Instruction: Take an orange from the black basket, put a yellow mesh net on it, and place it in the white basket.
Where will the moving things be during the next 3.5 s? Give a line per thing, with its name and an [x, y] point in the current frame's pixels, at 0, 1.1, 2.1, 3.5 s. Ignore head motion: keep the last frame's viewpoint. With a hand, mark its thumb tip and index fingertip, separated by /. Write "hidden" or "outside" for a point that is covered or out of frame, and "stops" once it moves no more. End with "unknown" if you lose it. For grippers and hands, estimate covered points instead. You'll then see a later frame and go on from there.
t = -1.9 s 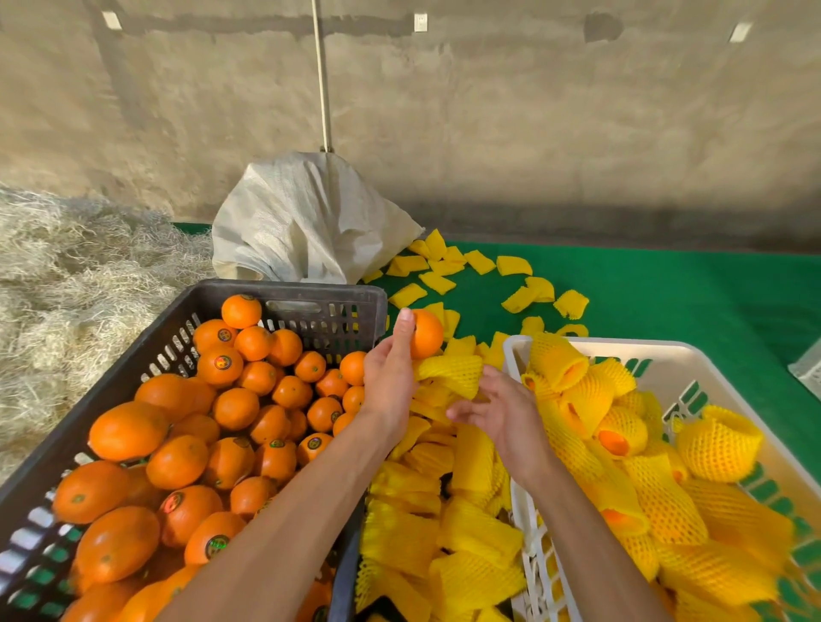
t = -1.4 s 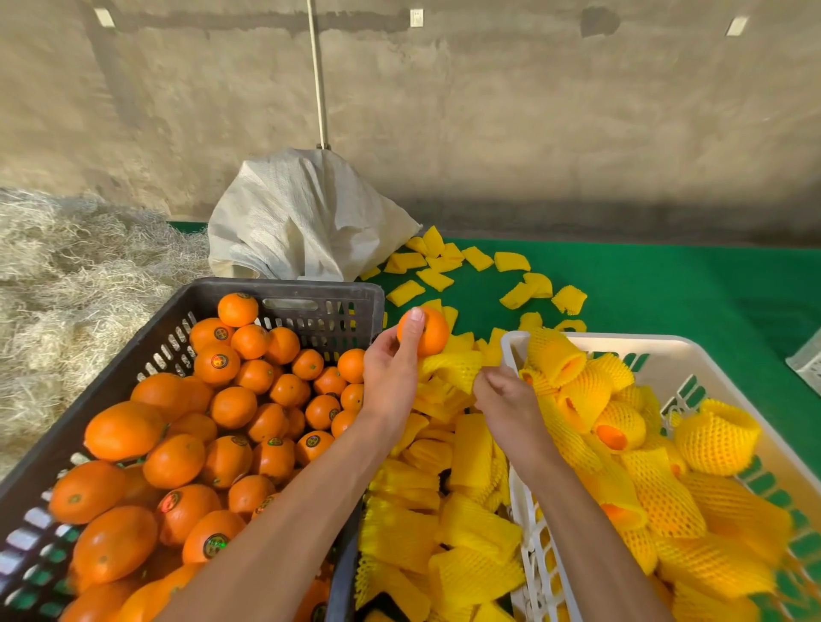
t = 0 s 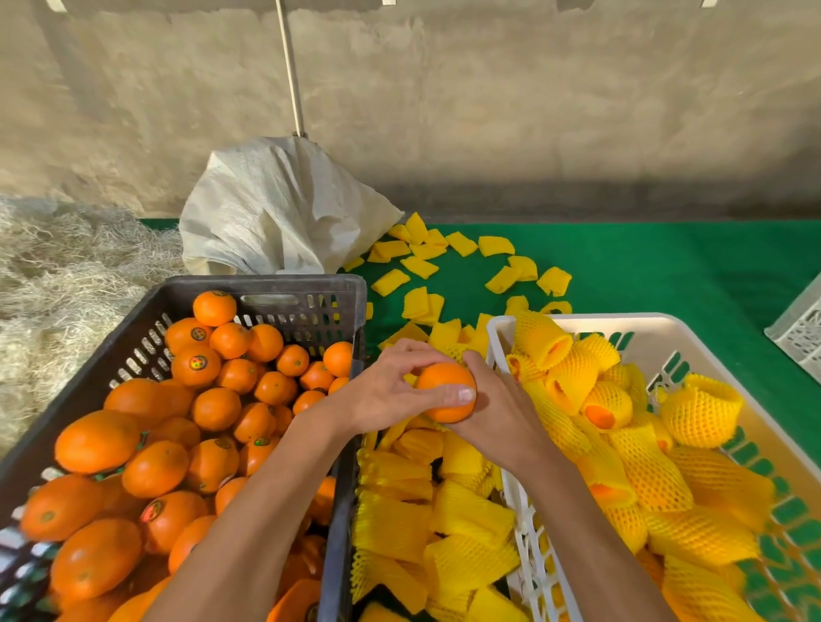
orange: [446, 391] [459, 398] [417, 365] [441, 351]
yellow mesh net: [417, 382] [428, 391] [437, 367] [443, 353]
left hand: [470, 389]/[472, 366] [472, 387]/[453, 401] [429, 360]/[423, 341] [467, 361]/[440, 343]
right hand: [425, 413]/[454, 363] [437, 419]/[452, 363] [431, 375]/[434, 322] [468, 364]/[464, 369]

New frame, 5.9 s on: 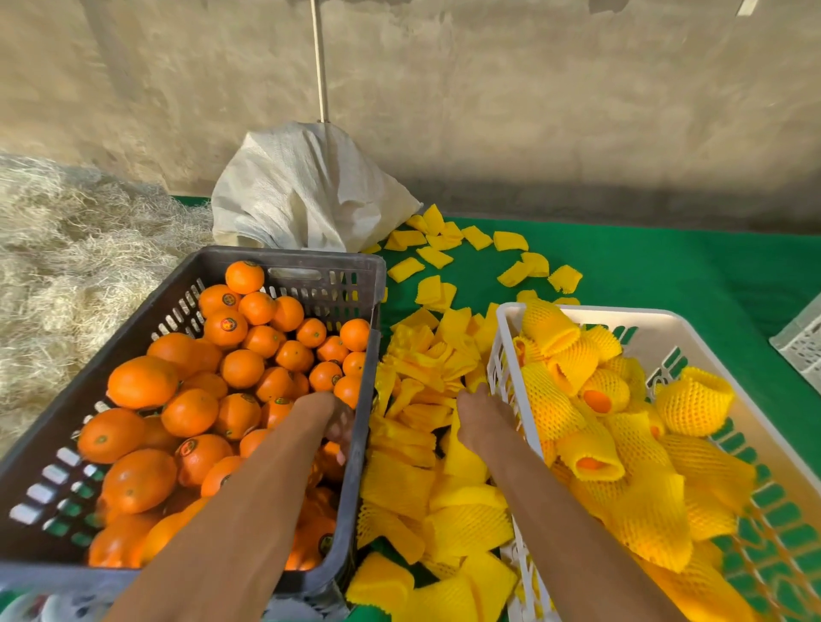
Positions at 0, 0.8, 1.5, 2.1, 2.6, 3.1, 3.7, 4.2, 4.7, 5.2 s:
orange: hidden [365, 287] [425, 324] [453, 339] [464, 337] [472, 365] [461, 360] [441, 331] [454, 334] [453, 331]
yellow mesh net: hidden [433, 368] [453, 356] [453, 364] [454, 364] [454, 355] [439, 350] [466, 334] [475, 329] [461, 328]
left hand: [340, 411]/[328, 418] [394, 296]/[350, 271] [441, 319]/[420, 320] [452, 320]/[450, 336] [465, 317]/[465, 341] [485, 365]/[465, 356] [479, 366]/[460, 348] [455, 346]/[438, 313] [461, 354]/[449, 306] [470, 335]/[455, 323]
right hand: [471, 426]/[468, 396] [455, 347]/[466, 354] [464, 365]/[450, 348] [445, 364]/[435, 379] [435, 375]/[447, 357] [452, 363]/[453, 355] [434, 375]/[458, 340] [454, 347]/[464, 310] [475, 341]/[477, 337] [486, 332]/[484, 326]

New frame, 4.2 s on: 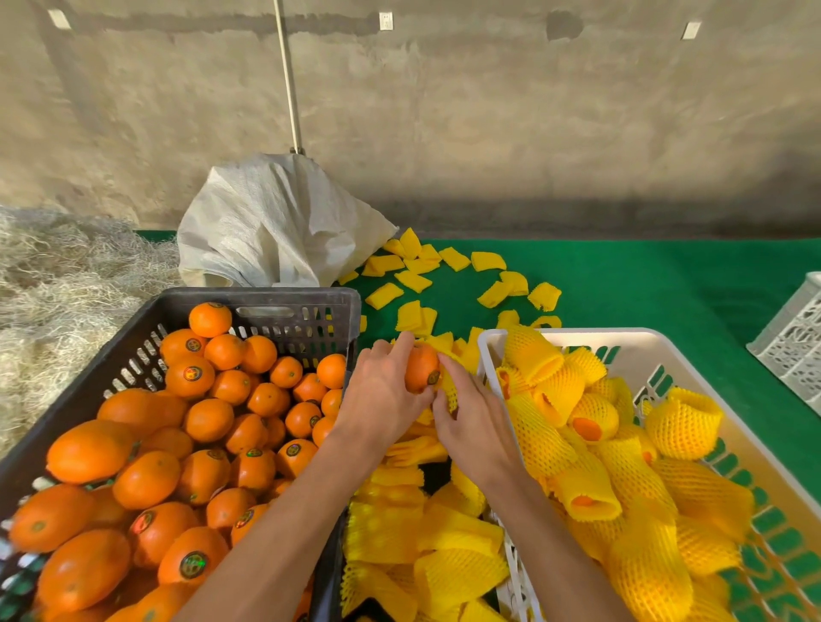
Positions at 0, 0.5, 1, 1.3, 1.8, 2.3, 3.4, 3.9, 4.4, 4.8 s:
orange: [421, 367] [434, 369] [433, 366] [425, 366] [440, 379] [424, 378] [670, 478] hidden hidden hidden
yellow mesh net: [444, 382] [451, 374] [436, 375] [430, 375] [442, 382] [427, 384] [694, 496] stops
left hand: [436, 383]/[416, 350] [443, 392]/[428, 341] [450, 374]/[434, 359] [447, 375]/[409, 347] [459, 385]/[440, 343] [443, 368]/[419, 348] [342, 334]/[340, 349] [333, 471]/[327, 470] [329, 473]/[324, 455] [331, 347]/[337, 334]
right hand: [434, 386]/[443, 345] [456, 377]/[459, 371] [467, 368]/[465, 360] [462, 370]/[460, 358] [467, 368]/[464, 358] [447, 367]/[447, 363] [433, 427]/[434, 418] [390, 524]/[388, 508] [390, 469]/[391, 456] [410, 413]/[420, 391]

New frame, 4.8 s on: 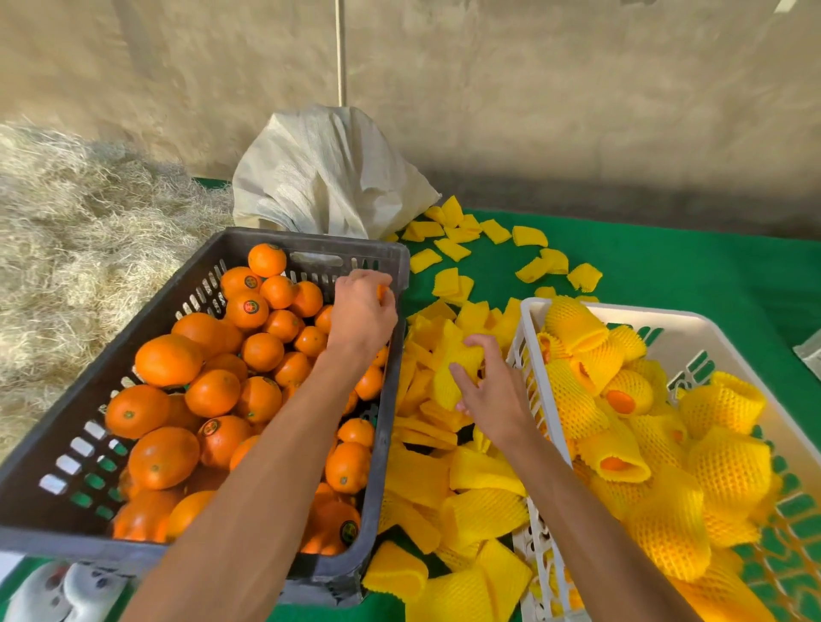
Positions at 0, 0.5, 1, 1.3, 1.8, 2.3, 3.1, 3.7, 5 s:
orange: [377, 294] [466, 315] [455, 320] [457, 328] [495, 322] [515, 357] [517, 357] [504, 349] [480, 330]
yellow mesh net: [458, 369] [503, 330] [487, 327] [491, 338] [485, 364] [481, 349] [484, 340] [471, 354] [489, 323]
left hand: [384, 293]/[389, 281] [460, 289]/[466, 277] [485, 323]/[474, 299] [479, 332]/[484, 313] [517, 333]/[495, 291] [531, 345]/[517, 333] [525, 351]/[493, 366] [512, 355]/[498, 339] [492, 347]/[469, 307]
right hand: [452, 363]/[464, 343] [497, 331]/[514, 310] [504, 334]/[496, 326] [486, 339]/[494, 333] [459, 364]/[492, 323] [467, 370]/[493, 332] [476, 372]/[499, 336] [475, 368]/[507, 322] [502, 339]/[517, 311]

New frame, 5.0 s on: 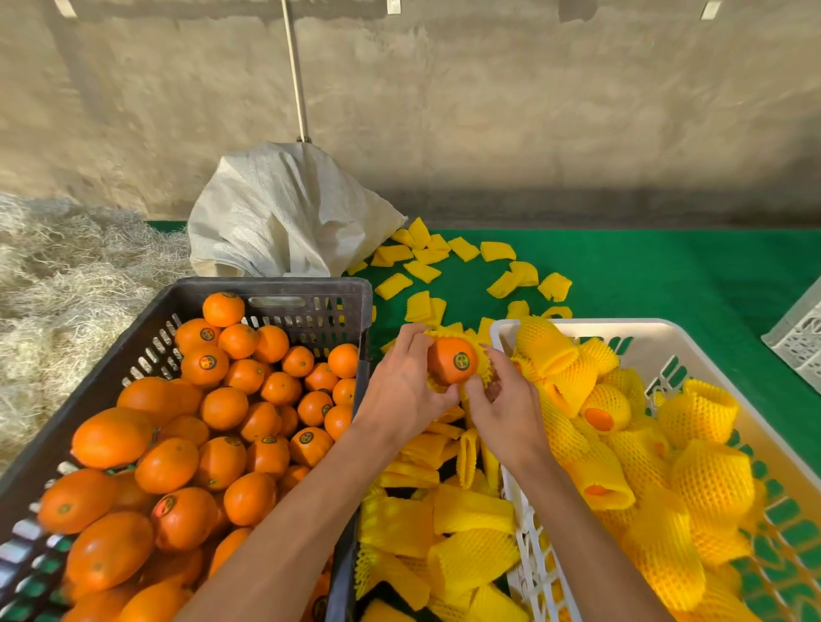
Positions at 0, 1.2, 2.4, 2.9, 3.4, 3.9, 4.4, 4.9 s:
orange: [452, 360] [431, 359] [662, 457] stops
yellow mesh net: [459, 353] [441, 357] [649, 445] stops
orange: hidden hidden hidden hidden [388, 317] [408, 336] [408, 333] [474, 367]
yellow mesh net: hidden hidden hidden [449, 433] [451, 353] [458, 341] [454, 359] [451, 391]
left hand: [461, 383]/[434, 343] [439, 358]/[424, 329] [329, 468]/[323, 452] [334, 411]/[316, 396] [422, 320]/[358, 280] [419, 322]/[405, 330] [427, 321]/[395, 324] [475, 351]/[476, 348]
right hand: [470, 372]/[484, 341] [446, 397]/[463, 331] [467, 453]/[439, 417] [451, 429]/[449, 422] [453, 354]/[462, 355] [473, 347]/[478, 348] [447, 373]/[451, 383] [437, 395]/[474, 337]

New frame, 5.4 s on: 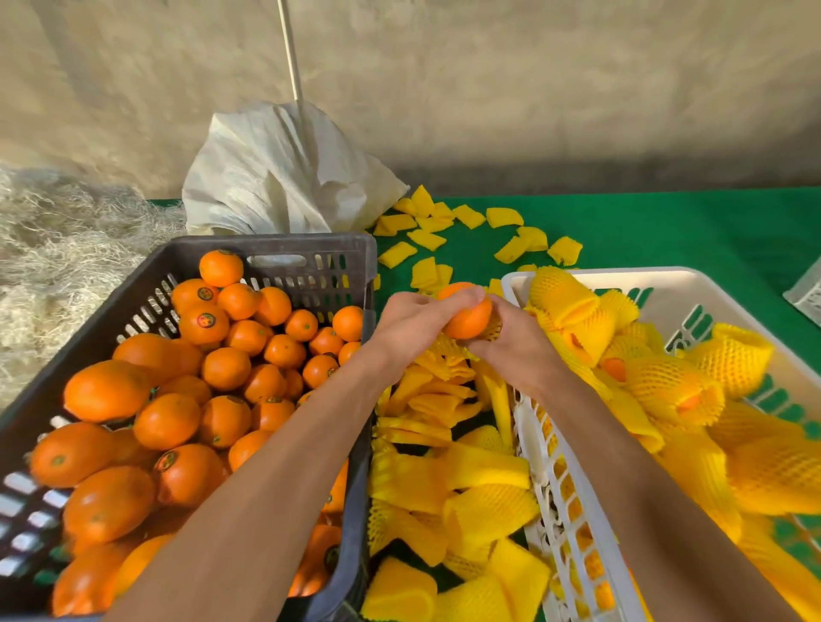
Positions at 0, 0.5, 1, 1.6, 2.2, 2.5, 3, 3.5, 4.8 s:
orange: [463, 310] [434, 291] [471, 306] [545, 333] [631, 366] stops
yellow mesh net: [485, 326] [440, 285] [471, 306] [623, 355] stops
orange: hidden hidden hidden hidden hidden hidden [370, 277] [419, 277] [435, 289]
yellow mesh net: hidden hidden hidden hidden [479, 470] [469, 455] [466, 332] [465, 308] [464, 349]
left hand: [487, 291]/[461, 318] [454, 297]/[433, 294] [455, 303]/[473, 281] [440, 274]/[452, 276] [340, 449]/[341, 429] [349, 467]/[320, 469] [404, 272]/[363, 268] [443, 263]/[414, 264] [468, 283]/[423, 267]
right hand: [455, 342]/[466, 296] [468, 314]/[469, 266] [451, 323]/[479, 272] [531, 315]/[557, 270] [464, 490]/[463, 436] [433, 437]/[440, 422] [454, 335]/[467, 312] [491, 309]/[481, 311] [456, 359]/[443, 350]

